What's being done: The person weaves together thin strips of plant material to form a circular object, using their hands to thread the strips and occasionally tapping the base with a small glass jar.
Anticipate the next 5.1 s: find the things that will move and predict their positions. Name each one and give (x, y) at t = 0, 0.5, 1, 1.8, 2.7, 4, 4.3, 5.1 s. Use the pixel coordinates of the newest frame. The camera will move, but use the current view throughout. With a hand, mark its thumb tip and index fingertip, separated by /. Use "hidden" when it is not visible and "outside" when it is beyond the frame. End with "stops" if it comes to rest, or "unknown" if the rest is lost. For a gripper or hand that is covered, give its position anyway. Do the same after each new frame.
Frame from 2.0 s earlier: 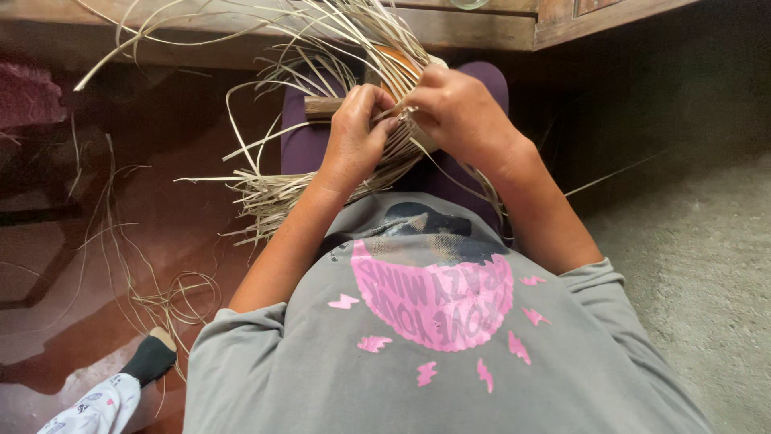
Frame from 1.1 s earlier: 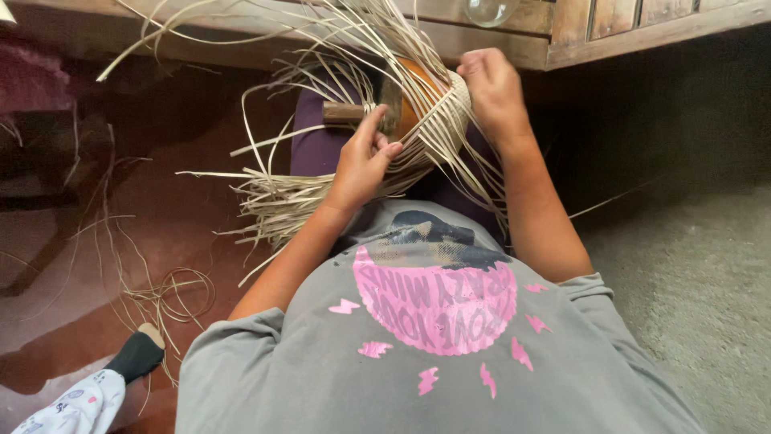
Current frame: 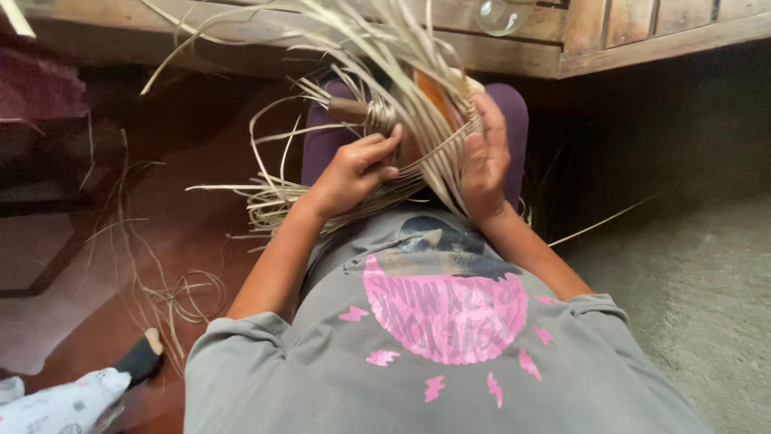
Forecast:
partly woven straw piece on an orange wooden mold with handle: (430, 108) (406, 112) (408, 109) (414, 107) (420, 104) (427, 110) (425, 115) (416, 114)
left hand: (397, 172)/(402, 140) (377, 172)/(370, 177) (337, 101)/(337, 96) (328, 95)/(323, 98) (366, 148)/(373, 139) (421, 141)/(396, 85) (418, 156)/(414, 90) (417, 157)/(416, 97)
right hand: (473, 141)/(474, 99) (375, 160)/(377, 150) (374, 154)/(392, 161) (371, 148)/(384, 158) (383, 150)/(383, 122) (483, 135)/(505, 93) (467, 136)/(459, 129) (426, 160)/(440, 163)

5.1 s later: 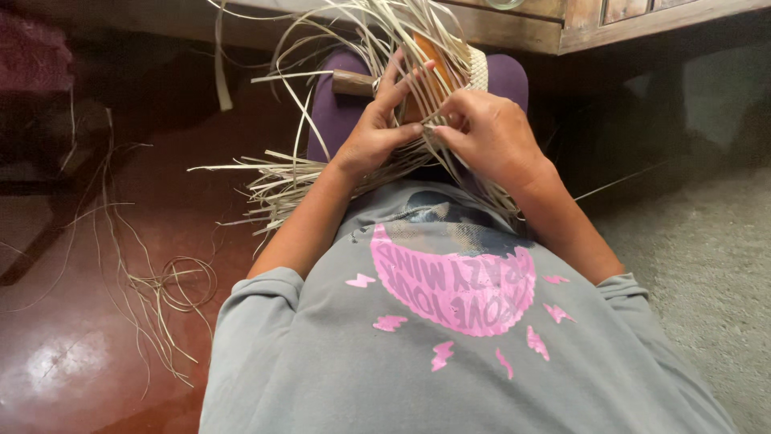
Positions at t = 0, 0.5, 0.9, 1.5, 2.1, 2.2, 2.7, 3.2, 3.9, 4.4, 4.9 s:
left hand: (427, 128)/(427, 67) (429, 130)/(424, 62) (427, 128)/(418, 57) (425, 128)/(423, 60) (427, 128)/(426, 64) (426, 127)/(426, 62) (429, 126)/(413, 61) (430, 125)/(416, 57) (430, 116)/(452, 61) (431, 118)/(436, 44) (432, 119)/(421, 55)
right hand: (435, 132)/(449, 135) (469, 107)/(456, 138) (478, 93)/(484, 102) (425, 143)/(436, 150) (432, 83)/(428, 51) (439, 86)/(441, 66) (420, 105)/(420, 102) (445, 112)/(450, 118) (440, 132)/(441, 137) (460, 89)/(477, 80) (434, 89)/(436, 89)

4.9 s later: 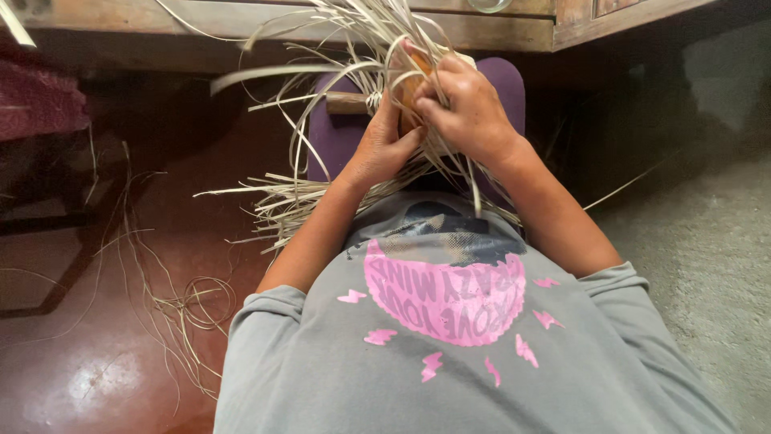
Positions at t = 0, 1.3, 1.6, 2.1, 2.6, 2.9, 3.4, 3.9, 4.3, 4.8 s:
left hand: (425, 130)/(407, 69) (437, 124)/(423, 55) (435, 122)/(421, 51) (439, 124)/(418, 54) (437, 126)/(416, 47) (433, 122)/(387, 43) (431, 121)/(396, 50) (438, 119)/(429, 53) (438, 118)/(422, 47) (442, 115)/(402, 47)
right hand: (422, 101)/(425, 102) (419, 82)/(423, 97) (447, 77)/(450, 67) (436, 104)/(438, 101) (430, 91)/(434, 91) (441, 121)/(447, 124) (446, 140)/(449, 144) (457, 82)/(463, 69) (431, 96)/(436, 94) (454, 151)/(457, 127)

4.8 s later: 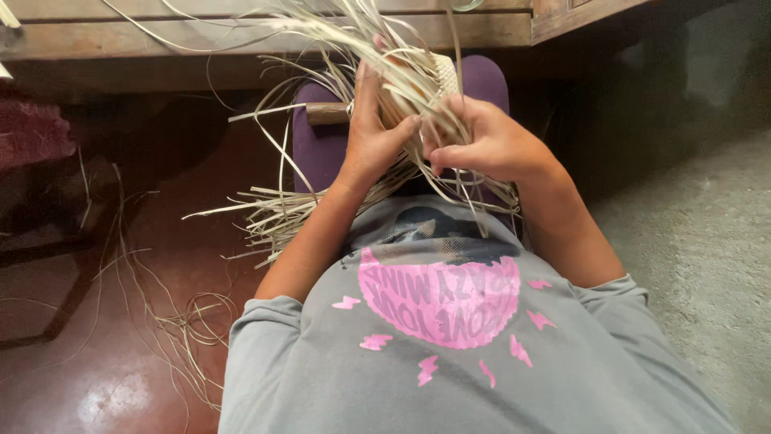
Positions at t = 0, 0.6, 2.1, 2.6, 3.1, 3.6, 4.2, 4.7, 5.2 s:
left hand: (422, 116)/(375, 51) (416, 120)/(404, 65) (421, 117)/(379, 47) (419, 120)/(413, 58) (425, 106)/(357, 46) (425, 113)/(419, 69) (420, 115)/(406, 33) (436, 100)/(376, 23) (427, 107)/(363, 37)
right hand: (434, 154)/(435, 129) (441, 134)/(459, 132) (426, 85)/(437, 81) (417, 82)/(433, 83) (458, 133)/(468, 119) (432, 118)/(434, 125) (428, 88)/(422, 76) (441, 75)/(450, 76) (446, 128)/(474, 128)

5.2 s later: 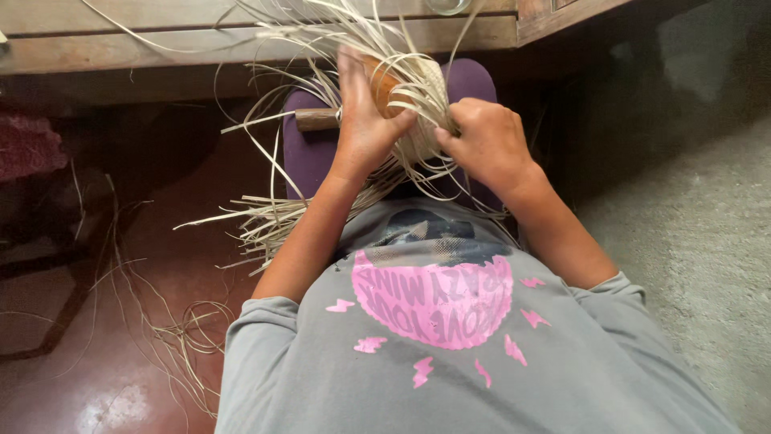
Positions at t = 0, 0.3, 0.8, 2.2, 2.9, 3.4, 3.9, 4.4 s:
left hand: (415, 112)/(349, 45) (419, 112)/(399, 48) (421, 112)/(413, 59) (424, 106)/(389, 49) (417, 97)/(412, 43) (426, 108)/(394, 25) (424, 103)/(399, 32) (415, 101)/(418, 37)
right hand: (435, 133)/(463, 132) (427, 116)/(429, 125) (431, 79)/(430, 71) (433, 108)/(440, 108) (423, 89)/(416, 88) (443, 69)/(427, 46) (445, 114)/(451, 113) (436, 96)/(441, 90)

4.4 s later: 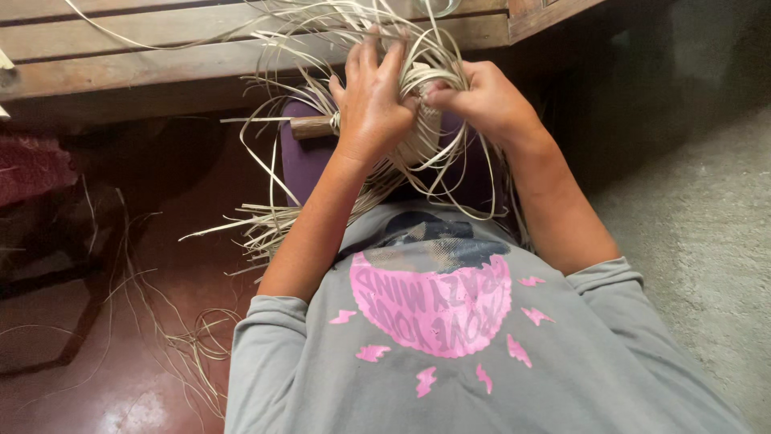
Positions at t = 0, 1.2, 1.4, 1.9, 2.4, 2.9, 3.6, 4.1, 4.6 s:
left hand: (406, 105)/(406, 42) (419, 102)/(404, 27) (425, 103)/(417, 36) unknown
right hand: (426, 100)/(431, 94) (455, 92)/(474, 49) (489, 109)/(452, 108) (530, 195)/(519, 187) (468, 93)/(456, 89) (426, 95)/(428, 96) (333, 199)/(337, 209) (423, 98)/(413, 94) (414, 109)/(417, 105)

